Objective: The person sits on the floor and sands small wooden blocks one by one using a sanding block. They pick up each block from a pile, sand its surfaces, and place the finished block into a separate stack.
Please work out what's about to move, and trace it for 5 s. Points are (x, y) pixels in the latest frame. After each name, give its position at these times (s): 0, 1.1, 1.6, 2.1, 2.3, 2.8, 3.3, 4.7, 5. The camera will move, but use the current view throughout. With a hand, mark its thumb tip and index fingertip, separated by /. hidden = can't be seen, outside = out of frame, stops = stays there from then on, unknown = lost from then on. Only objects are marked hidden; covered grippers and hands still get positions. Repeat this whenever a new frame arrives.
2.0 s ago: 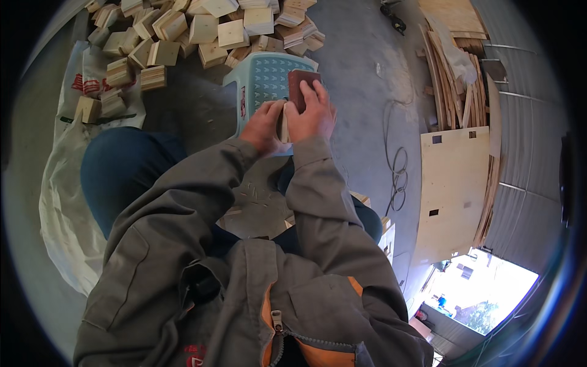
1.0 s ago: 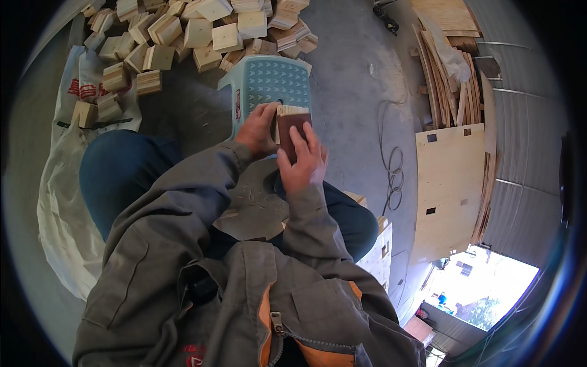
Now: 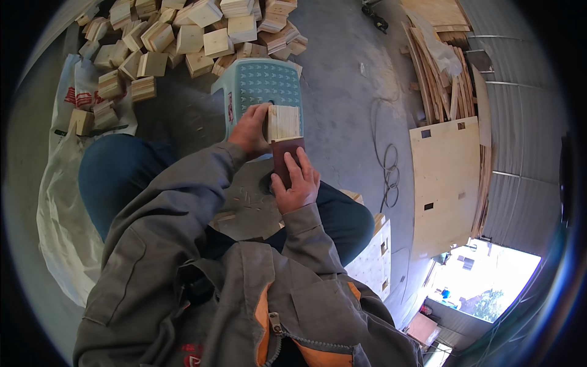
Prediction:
reddish-brown sanding block: (288, 160) (295, 159) (303, 89) (302, 155) (301, 153) (303, 91) (289, 158) (287, 145) (285, 89)
right hand: (276, 179)/(286, 155) (281, 178)/(294, 154) (294, 101)/(305, 82) (286, 173)/(300, 150) (287, 170)/(300, 148) (292, 106)/(303, 86) (277, 178)/(288, 153) (276, 164)/(283, 139) (277, 104)/(285, 83)

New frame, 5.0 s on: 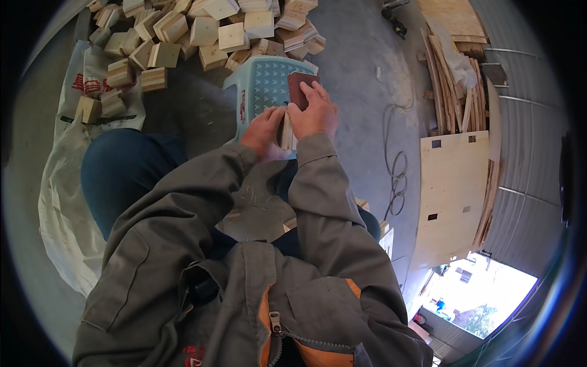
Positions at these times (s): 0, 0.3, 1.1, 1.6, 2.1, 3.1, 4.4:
reddish-brown sanding block: (303, 91) (302, 119) (302, 95) (301, 154) (316, 109) (321, 144) (317, 179)
small layered wooden block: (288, 131) (284, 127) (285, 132) (302, 123) (293, 129) stops
right hand: (293, 106)/(303, 85) (288, 138)/(301, 113) (291, 114)/(301, 90) (285, 173)/(298, 148) (306, 124)/(318, 101) (308, 158)/(324, 138) (319, 178)/(323, 167)

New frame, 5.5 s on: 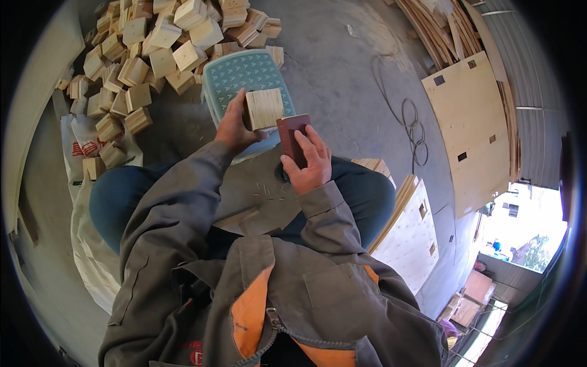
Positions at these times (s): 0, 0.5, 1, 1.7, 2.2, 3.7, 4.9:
reddish-brown sanding block: (294, 139) (284, 74) (288, 139) (288, 70) (282, 137) (266, 71) (266, 72)
left hand: (263, 136)/(244, 90) (265, 133)/(252, 94) stops
right hand: (285, 161)/(297, 133) (277, 91)/(282, 69) (280, 161)/(283, 135) (281, 89)/(287, 66) (274, 159)/(276, 134) (258, 91)/(263, 69) (260, 92)/(262, 69)

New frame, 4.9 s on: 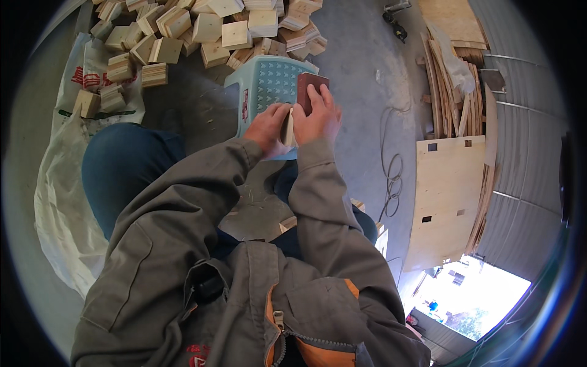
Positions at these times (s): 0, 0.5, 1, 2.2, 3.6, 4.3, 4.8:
reddish-brown sanding block: (312, 92) (304, 168) (307, 167) (305, 157) (316, 144) (321, 157) (309, 136)
small layered wooden block: (288, 128) (302, 126) (301, 125) (301, 124) (300, 126) (301, 126) (274, 106)
left hand: (289, 143)/(292, 106) (289, 142)/(291, 105) (288, 143)/(290, 105) (289, 141)/(290, 105) (288, 144)/(292, 107) (293, 140)/(291, 104) (273, 109)/(267, 96)
right hand: (298, 108)/(309, 87) (288, 185)/(301, 164) (294, 185)/(307, 165) (288, 173)/(302, 153) (302, 157)/(317, 138) (315, 161)/(332, 150) (298, 141)/(317, 130)

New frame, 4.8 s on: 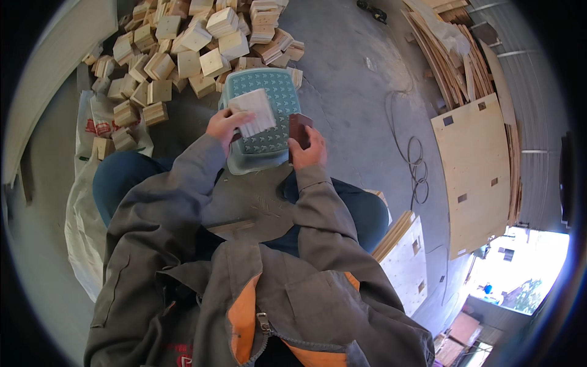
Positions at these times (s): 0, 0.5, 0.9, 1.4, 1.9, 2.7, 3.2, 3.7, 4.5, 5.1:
reddish-brown sanding block: (299, 134) (282, 132) stops
small layered wooden block: (252, 113) (252, 127) (276, 162) (272, 159) (403, 180) (318, 240) (313, 238) (316, 239) (324, 236) (325, 237)
left hand: (248, 115)/(246, 106) (253, 152)/(241, 112) (260, 175)/(272, 147) (253, 159)/(263, 138) (241, 157)/(239, 125) (239, 173)/(241, 160) (230, 178)/(232, 167) (230, 182)/(231, 172) stops
right hand: (289, 142)/(306, 126) (284, 129)/(294, 120) (282, 169)/(286, 142) (249, 180)/(300, 150) (401, 199)/(400, 183) (312, 248)/(311, 245) (313, 246)/(310, 242) (316, 243)/(306, 240) (322, 238)/(315, 235) (315, 239)/(302, 234)

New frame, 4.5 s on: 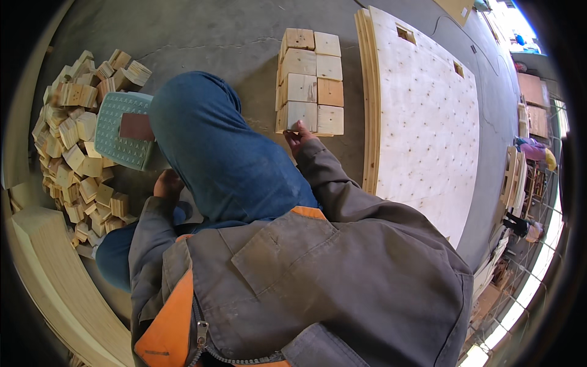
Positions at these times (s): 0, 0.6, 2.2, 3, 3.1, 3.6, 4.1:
left hand: (183, 179)/(178, 174) (186, 179)/(180, 170) (105, 187)/(122, 156) (132, 167)/(132, 164) (133, 168)/(132, 166) (140, 167)/(136, 165) (65, 208)/(62, 203)
right hand: (299, 120)/(294, 124) (292, 129)/(283, 135) (141, 157)/(133, 143) (148, 97)/(144, 66) (148, 105)/(145, 71) (155, 136)/(141, 99) (156, 135)/(137, 109)

